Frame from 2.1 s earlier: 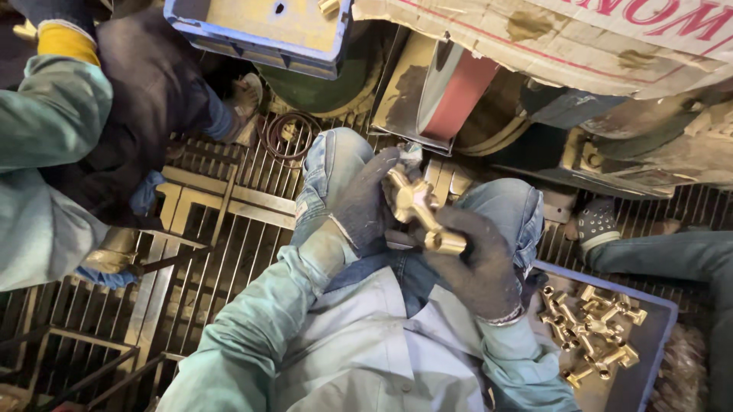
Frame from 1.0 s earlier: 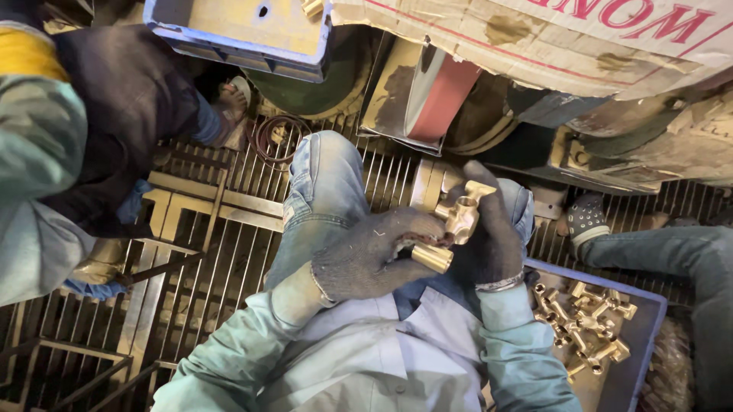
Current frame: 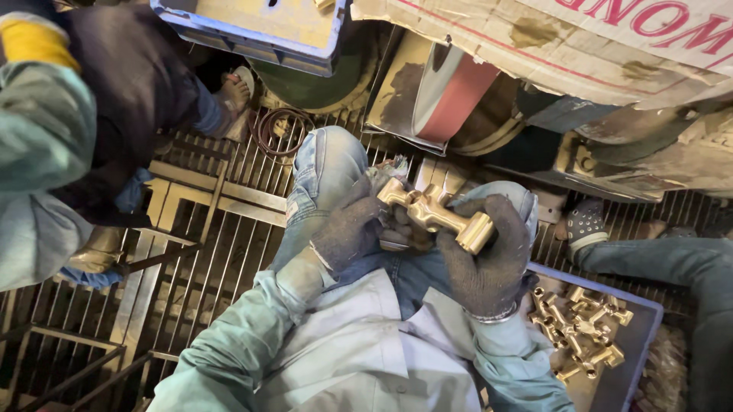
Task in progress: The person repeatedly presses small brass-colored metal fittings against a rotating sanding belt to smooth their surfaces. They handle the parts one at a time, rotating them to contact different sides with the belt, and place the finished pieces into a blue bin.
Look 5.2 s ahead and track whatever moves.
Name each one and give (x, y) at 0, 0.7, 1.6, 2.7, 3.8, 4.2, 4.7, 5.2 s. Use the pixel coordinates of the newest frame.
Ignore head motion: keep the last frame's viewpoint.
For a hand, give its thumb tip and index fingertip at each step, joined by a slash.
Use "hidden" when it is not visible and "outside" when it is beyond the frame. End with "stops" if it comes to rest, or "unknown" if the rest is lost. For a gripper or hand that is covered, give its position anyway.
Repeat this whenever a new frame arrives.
brass faucet fitting: (427, 209) (430, 204) (364, 133) (281, 27) stops
brass faucet fitting: hidden hidden hidden hidden hidden (669, 350) (405, 226) (435, 171)
small grey rag: (389, 172) hidden hidden (387, 158) (394, 162) (397, 161) (397, 153) (397, 144)
left hand: (382, 203)/(398, 172) (388, 178)/(415, 193) (357, 137)/(354, 115) (380, 161)/(390, 166) (388, 158)/(398, 168) (389, 160)/(396, 171) (400, 191)/(406, 196) (399, 139)/(398, 158)
right hand: (443, 233)/(470, 204) (475, 208)/(471, 187) (427, 201)/(419, 194) (582, 269)/(600, 267) (581, 294)/(601, 307) (707, 359)/(693, 337) (410, 227)/(420, 181) (479, 183)/(466, 175)

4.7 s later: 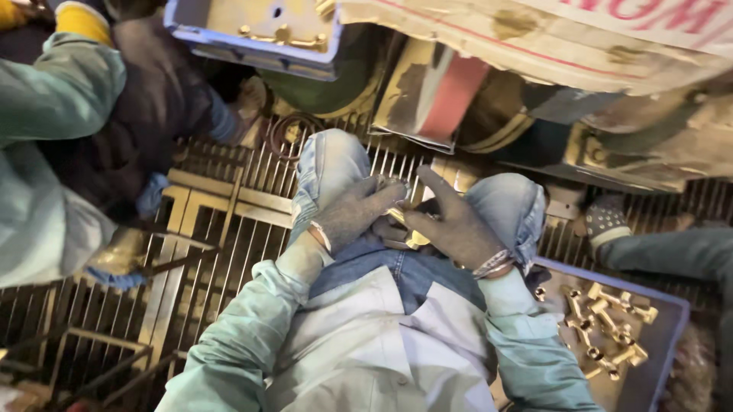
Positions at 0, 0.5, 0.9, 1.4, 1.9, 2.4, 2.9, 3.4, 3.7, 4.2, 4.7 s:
brass faucet fitting: (409, 223) (438, 169) (438, 163) (444, 158) (442, 157) (444, 161) (447, 160) (426, 163) (413, 151) stops
small grey rag: (400, 152) (399, 143) hidden hidden hidden hidden hidden (381, 148) (369, 135) (372, 137) (377, 138)
left hand: (401, 188)/(408, 193) (400, 137)/(401, 157) (407, 137)/(407, 151) (402, 131)/(407, 141) (400, 129)/(410, 140) (411, 135)/(431, 145) (442, 136)/(457, 138) (387, 158)/(388, 161) (373, 142)/(379, 143) (380, 144)/(382, 147) (393, 152)/(382, 142)
right hand: (414, 225)/(424, 179) (484, 178)/(471, 172) (480, 172)/(467, 164) (484, 169)/(476, 167) (483, 165)/(475, 160) (471, 171)/(483, 164) (436, 154)/(459, 153) (478, 166)/(464, 165) (460, 155)/(449, 153) (443, 150)/(435, 144) (406, 166)/(401, 162)

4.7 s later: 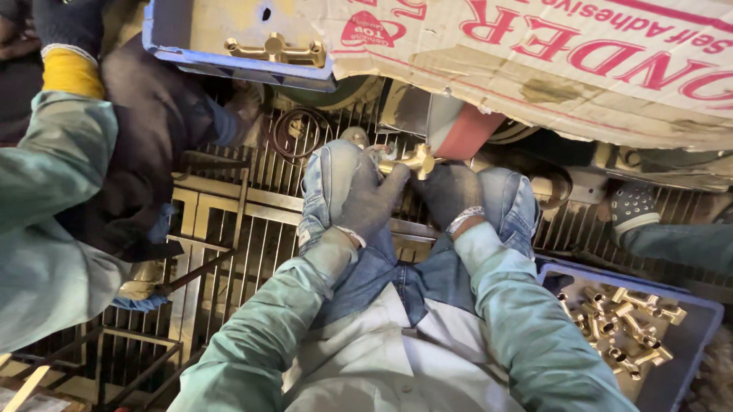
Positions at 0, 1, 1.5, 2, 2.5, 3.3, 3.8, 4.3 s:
brass faucet fitting: (420, 162) (444, 190) (451, 167) (454, 167) (452, 164) (459, 164) (478, 225) (427, 173)
small grey rag: (385, 153) (397, 165) hidden hidden hidden hidden hidden (377, 159)
left hand: (403, 169)/(391, 155) (393, 173)/(403, 172) (413, 125)/(432, 144) (410, 135)/(419, 148) (407, 128)/(420, 141) (417, 135)/(423, 143) (439, 255)/(423, 198) (386, 170)/(389, 173)
right hand: (417, 177)/(412, 171) (488, 191)/(476, 181) (492, 173)/(487, 169) (496, 165)/(485, 165) (464, 182)/(481, 152) (494, 155)/(482, 160) (551, 233)/(516, 198) (477, 160)/(454, 169)

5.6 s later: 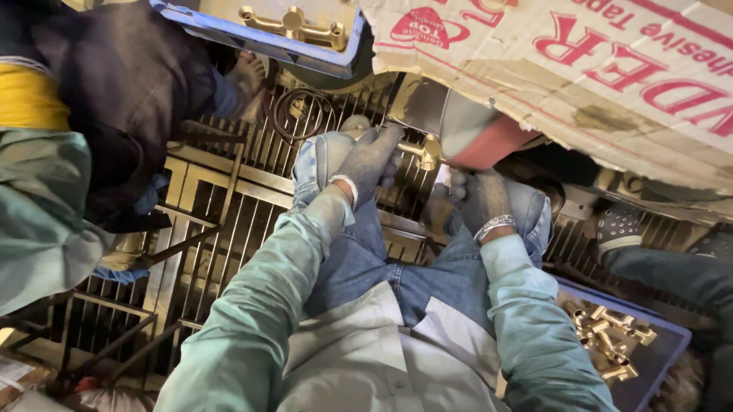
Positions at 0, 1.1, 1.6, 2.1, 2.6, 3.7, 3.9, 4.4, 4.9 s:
brass faucet fitting: (429, 152) (428, 180) (453, 240) (469, 179) (459, 170) (461, 164) (465, 168) (482, 211) (431, 169)
small grey rag: hidden (394, 148) (435, 193) hidden hidden hidden hidden (427, 181) (383, 149)
left hand: (398, 127)/(398, 143) (390, 141)/(401, 151) (437, 207)/(437, 191) (429, 138)/(441, 158) (426, 118)/(441, 145) (420, 120)/(433, 146) (428, 131)/(435, 141) (435, 223)/(432, 168) (394, 159)/(390, 163)
right hand: (459, 166)/(449, 160) (479, 209)/(478, 193) (432, 255)/(436, 240) (514, 187)/(503, 177) (500, 186)/(492, 177) (507, 141)/(481, 164) (513, 160)/(494, 161) (547, 217)/(518, 198) (488, 162)/(459, 173)

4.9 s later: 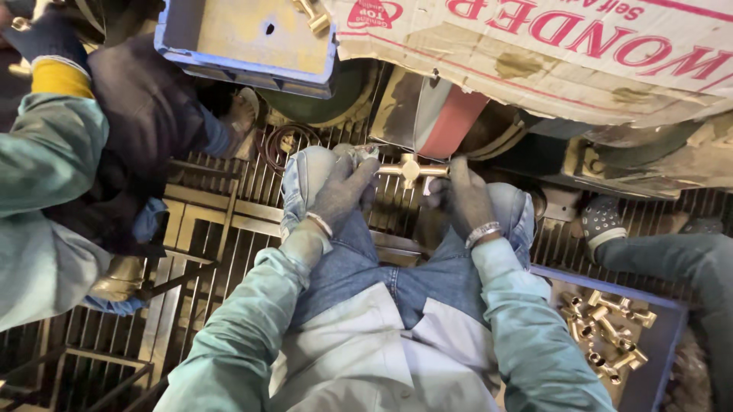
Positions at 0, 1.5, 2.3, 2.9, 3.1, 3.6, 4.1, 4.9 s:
brass faucet fitting: (410, 171) (406, 158) (458, 205) (443, 169) (440, 171) (442, 181) (444, 174) (444, 196)
small grey rag: (364, 156) hidden (402, 179) (418, 167) (416, 168) (418, 172) (416, 164) (401, 169)
left hand: (375, 163)/(373, 169) (375, 132)/(376, 151) (413, 204)/(408, 177) (432, 174)/(433, 176) (431, 175)/(432, 174) (434, 175)/(433, 170) (434, 168)/(430, 170) (404, 163)/(408, 179)
right hand: (460, 159)/(436, 173) (450, 151)/(440, 167) (446, 224)/(473, 184) (441, 180)/(447, 155) (442, 181)/(445, 159) (454, 162)/(446, 169) (455, 143)/(433, 168) (499, 190)/(468, 191)

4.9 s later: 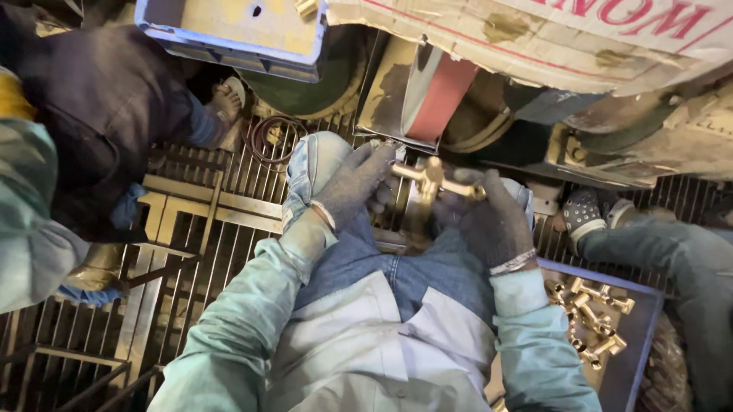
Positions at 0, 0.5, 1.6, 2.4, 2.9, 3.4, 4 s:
brass faucet fitting: (432, 179) (419, 156) (411, 155) (411, 154) (409, 184) (291, 54) (288, 14)
small grey rag: (389, 151) hidden hidden hidden (379, 134) (387, 147) (396, 161)
left hand: (392, 144)/(396, 163) (383, 121)/(390, 144) (377, 122)/(385, 140) (373, 121)/(382, 144) (382, 141)/(384, 138) (241, 42)/(256, 59) (403, 166)/(398, 174)
right hand: (486, 171)/(456, 173) (447, 155)/(442, 161) (438, 150)/(434, 154) (439, 148)/(434, 154) (424, 215)/(434, 189) (419, 199)/(418, 188) (517, 201)/(528, 185)

